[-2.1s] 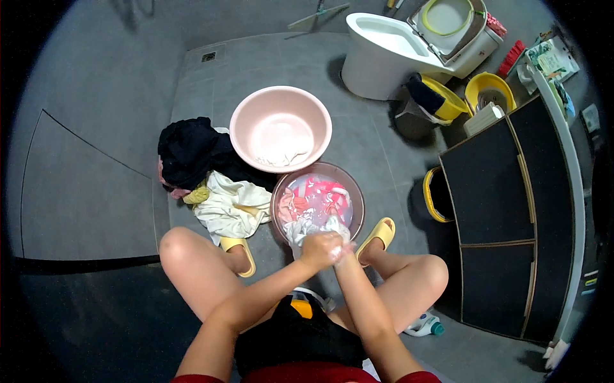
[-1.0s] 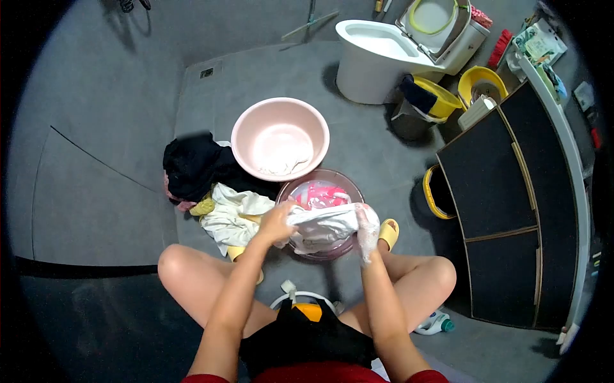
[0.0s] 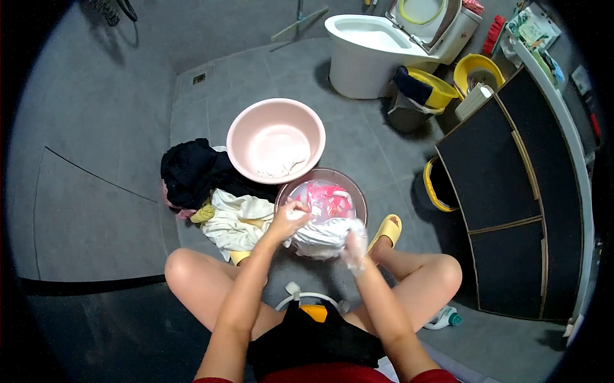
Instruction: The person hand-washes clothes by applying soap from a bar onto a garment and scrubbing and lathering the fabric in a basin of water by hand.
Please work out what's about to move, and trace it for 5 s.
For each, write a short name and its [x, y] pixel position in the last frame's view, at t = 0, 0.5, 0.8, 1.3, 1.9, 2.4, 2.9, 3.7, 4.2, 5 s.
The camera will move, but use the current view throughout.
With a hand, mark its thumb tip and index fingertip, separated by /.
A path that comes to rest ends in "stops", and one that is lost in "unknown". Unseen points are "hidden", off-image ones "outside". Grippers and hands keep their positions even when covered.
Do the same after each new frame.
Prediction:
white garment with black print: [322, 237] [317, 228] [309, 232] [313, 238] [308, 227] [328, 230] [325, 241] [316, 231] [325, 245] [325, 248]
left hand: [309, 217]/[304, 215] [273, 206]/[276, 208] [278, 198]/[287, 204] [311, 214]/[310, 216] [298, 199]/[301, 200] [328, 226]/[324, 225] [331, 218]/[326, 224] [303, 224]/[306, 219] [335, 232]/[329, 236] [343, 245]/[334, 246]
right hand: [350, 217]/[340, 217] [372, 210]/[365, 214] [343, 223]/[348, 221] [315, 228]/[315, 222] [317, 226]/[311, 212] [334, 213]/[323, 212] [321, 226]/[315, 222] [336, 214]/[330, 220] [333, 228]/[320, 227] [328, 230]/[319, 227]

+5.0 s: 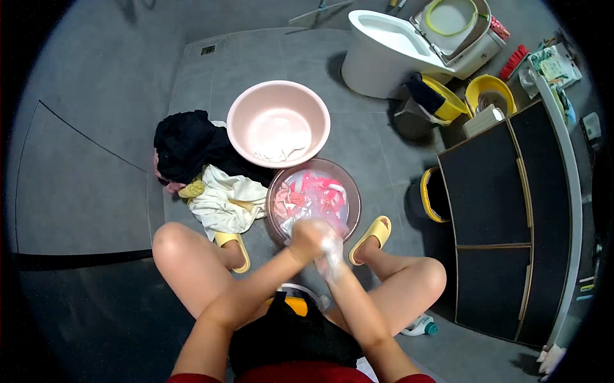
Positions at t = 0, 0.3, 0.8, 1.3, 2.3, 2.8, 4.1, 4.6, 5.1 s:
white garment with black print: [321, 243] [322, 243] [314, 226] [322, 232] [315, 237] [310, 223] [321, 231] [326, 228] [325, 236]
left hand: [341, 242]/[333, 242] [329, 221]/[322, 224] [298, 217]/[304, 207] [317, 214]/[318, 212] [320, 203]/[311, 208] [306, 195]/[305, 197] [320, 233]/[313, 226] [331, 223]/[334, 215] [330, 215]/[326, 216]
right hand: [327, 224]/[317, 220] [321, 226]/[315, 223] [344, 211]/[339, 224] [332, 214]/[320, 215] [329, 213]/[315, 214] [334, 213]/[324, 215] [333, 211]/[330, 219] [338, 209]/[328, 207] [325, 218]/[319, 219]

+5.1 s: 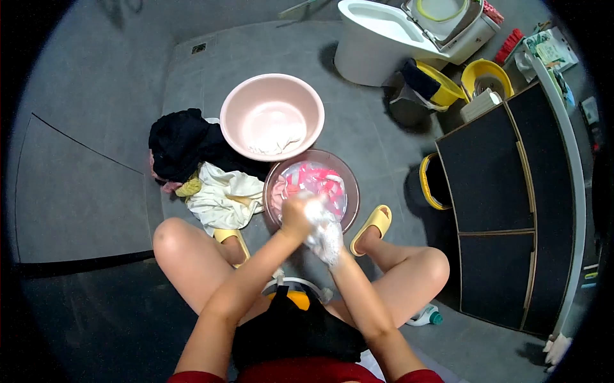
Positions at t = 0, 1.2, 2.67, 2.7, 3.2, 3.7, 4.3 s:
white garment with black print: [321, 228] [314, 216] [322, 212] [322, 211] [314, 210] [322, 196] [310, 204]
left hand: [325, 205]/[321, 207] [337, 222]/[335, 218] [343, 226]/[340, 220] [335, 217]/[330, 214] [311, 192]/[308, 188] [311, 198]/[310, 189] [321, 206]/[312, 203]
right hand: [321, 209]/[314, 210] [325, 209]/[318, 204] [326, 204]/[315, 198] [324, 205]/[313, 200] [333, 194]/[318, 191] [330, 200]/[328, 196] [315, 209]/[305, 206]

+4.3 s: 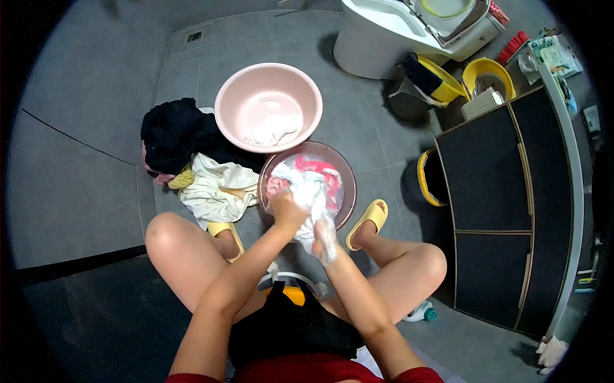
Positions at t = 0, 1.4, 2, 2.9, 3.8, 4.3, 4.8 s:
white garment with black print: [308, 199] [310, 206] [316, 221] [325, 200] [323, 211] [306, 212] [320, 185]
left hand: [319, 201]/[310, 198] [315, 206]/[312, 205] [325, 194]/[316, 198] [302, 192]/[297, 188] [339, 227]/[337, 217] [305, 180]/[299, 183] [300, 198]/[313, 198]
right hand: [312, 204]/[302, 201] [333, 195]/[326, 192] [324, 206]/[307, 203] [345, 194]/[338, 193] [333, 199]/[317, 195] [322, 201]/[304, 199] [330, 189]/[323, 180]

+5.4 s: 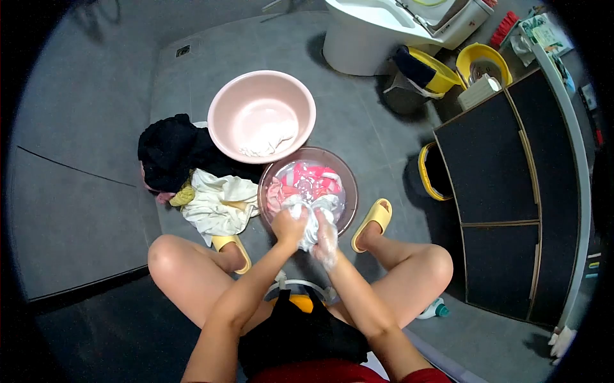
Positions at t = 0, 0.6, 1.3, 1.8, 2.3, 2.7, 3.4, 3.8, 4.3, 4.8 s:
white garment with black print: [309, 216] [299, 221] [310, 202] [300, 218] [304, 209] [302, 209] [323, 212] [310, 202] [318, 204] [299, 200]
left hand: [309, 210]/[301, 212] [294, 197]/[297, 200] [294, 207]/[296, 192] [318, 212]/[313, 209] [258, 180]/[257, 195] [276, 196]/[282, 184] [275, 186]/[285, 177] [275, 180]/[282, 172] [285, 176]/[284, 173] [323, 215]/[324, 205]
right hand: [320, 209]/[307, 208] [304, 227]/[316, 198] [327, 203]/[319, 195] [316, 212]/[305, 211] [356, 195]/[347, 195] [321, 211]/[326, 196] [371, 186]/[353, 182] [357, 196]/[348, 193] [357, 191]/[345, 195] [339, 193]/[323, 200]

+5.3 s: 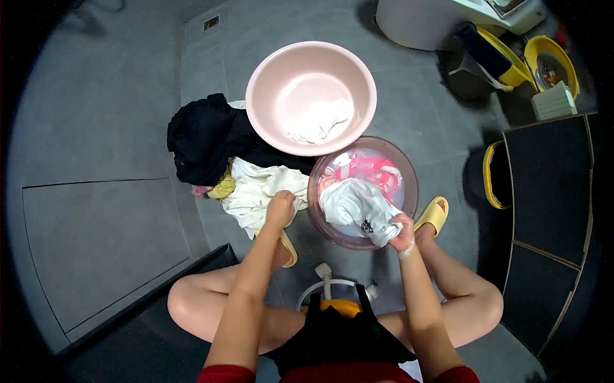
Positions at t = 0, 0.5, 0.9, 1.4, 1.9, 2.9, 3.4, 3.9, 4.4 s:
white garment with black print: [359, 209] [355, 206] [354, 205] [354, 207] [366, 209] [354, 194] [366, 211] [393, 231] [372, 251]
yellow soap bar: [284, 196] [286, 193] [288, 191] [260, 189] [314, 187] [387, 203] [392, 228] hidden hidden
left hand: [295, 202]/[293, 198] [285, 201]/[284, 192] [286, 198]/[286, 182] [259, 185]/[262, 177] [304, 182]/[311, 165] [391, 205]/[383, 186] [353, 195]/[355, 187] [396, 251]/[397, 232] [376, 216]/[379, 208]
right hand: [394, 219]/[381, 202] [389, 217]/[377, 200] [388, 217]/[377, 199] [384, 221]/[373, 200] [404, 214]/[391, 202] [394, 208]/[383, 200] [394, 233]/[391, 213] [413, 217]/[393, 211] [395, 239]/[384, 217]

